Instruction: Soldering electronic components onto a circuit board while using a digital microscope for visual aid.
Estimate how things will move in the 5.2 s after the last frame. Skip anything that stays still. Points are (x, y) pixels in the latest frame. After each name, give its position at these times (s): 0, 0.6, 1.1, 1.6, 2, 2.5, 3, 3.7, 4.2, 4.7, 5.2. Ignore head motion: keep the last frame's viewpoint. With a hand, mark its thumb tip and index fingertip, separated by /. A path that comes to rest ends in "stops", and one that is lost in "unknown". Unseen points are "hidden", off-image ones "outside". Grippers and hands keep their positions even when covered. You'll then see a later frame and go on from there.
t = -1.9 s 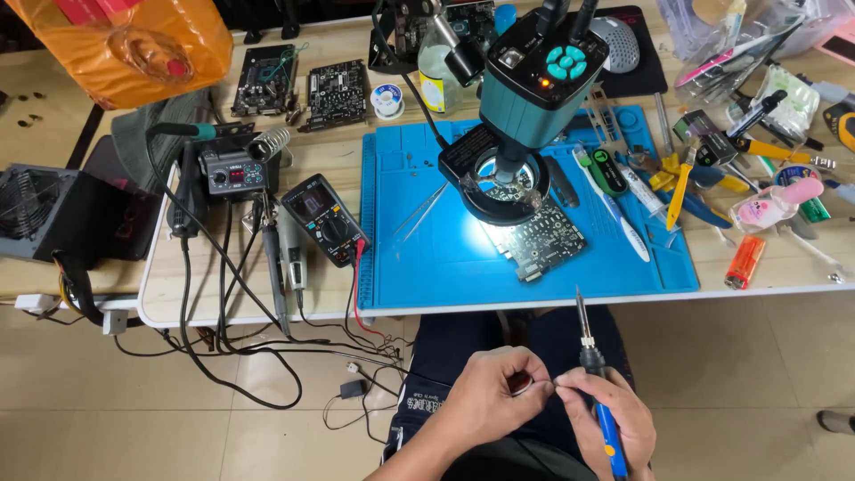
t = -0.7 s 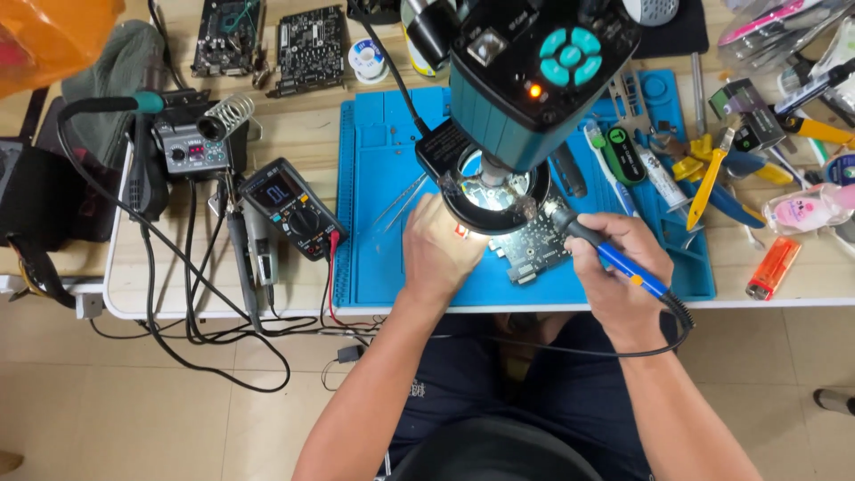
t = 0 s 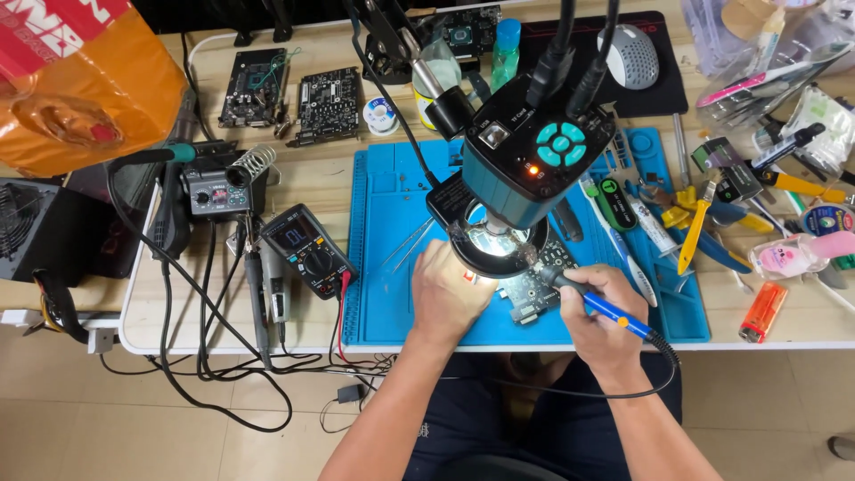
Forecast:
blue-handled soldering iron: (583, 294) (585, 297) (584, 295) (591, 304) (577, 301) (567, 300) stops
left hand: (490, 263)/(472, 269) (487, 263)/(471, 270) (479, 265)/(471, 272) (480, 279)/(469, 285) (470, 274)/(463, 275) (474, 272)/(464, 275) (477, 269)/(466, 272) stops
right hand: (570, 279)/(572, 274) (571, 281)/(570, 278) (571, 279)/(572, 276) (576, 286)/(578, 285) (557, 288)/(561, 283) (550, 288)/(553, 282) stops

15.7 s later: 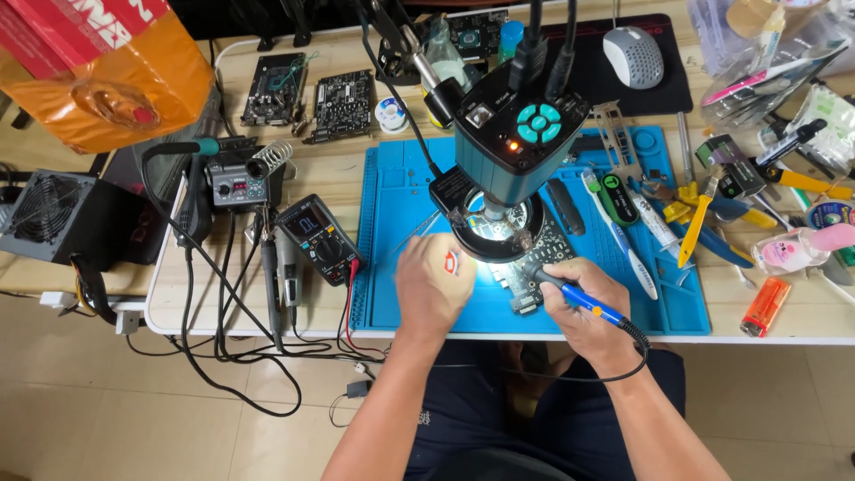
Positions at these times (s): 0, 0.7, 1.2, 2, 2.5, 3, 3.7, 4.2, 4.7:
red solder wire spool: (450, 263) (404, 233) (371, 211) stops
metal tweezers: (422, 228) (422, 228) (429, 225) (426, 252) (436, 252) (441, 252) stops
left hand: (460, 257)/(455, 257) (410, 210)/(395, 186) (424, 230)/(423, 217) (440, 260)/(434, 248) (456, 247)/(450, 240) stops

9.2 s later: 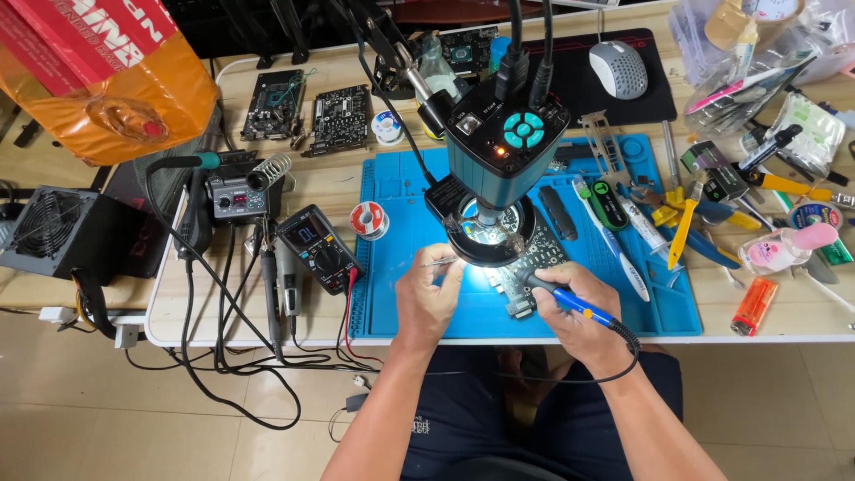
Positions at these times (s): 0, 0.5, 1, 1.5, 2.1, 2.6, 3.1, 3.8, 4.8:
blue-handled soldering iron: (553, 290) (553, 290) (557, 290) (557, 289) (558, 289) (558, 291) (559, 290) (482, 387) (484, 386)
metal tweezers: (444, 262) (442, 262) (444, 260) (445, 261) (445, 260) (444, 261) (442, 260) (430, 366) (453, 382)
left hand: (460, 261)/(455, 253) (460, 262)/(455, 252) (460, 263)/(453, 253) (462, 264)/(452, 252) (461, 263)/(453, 252) (462, 264)/(454, 252) (459, 262)/(452, 251) (450, 378)/(449, 382) (492, 395)/(466, 400)
right hand: (537, 285)/(539, 276) (537, 285)/(539, 276) (540, 284)/(544, 276) (542, 284)/(545, 276) (541, 284)/(545, 276) (541, 285)/(545, 275) (543, 284)/(547, 275) (473, 387)/(473, 369) (546, 367)/(538, 345)

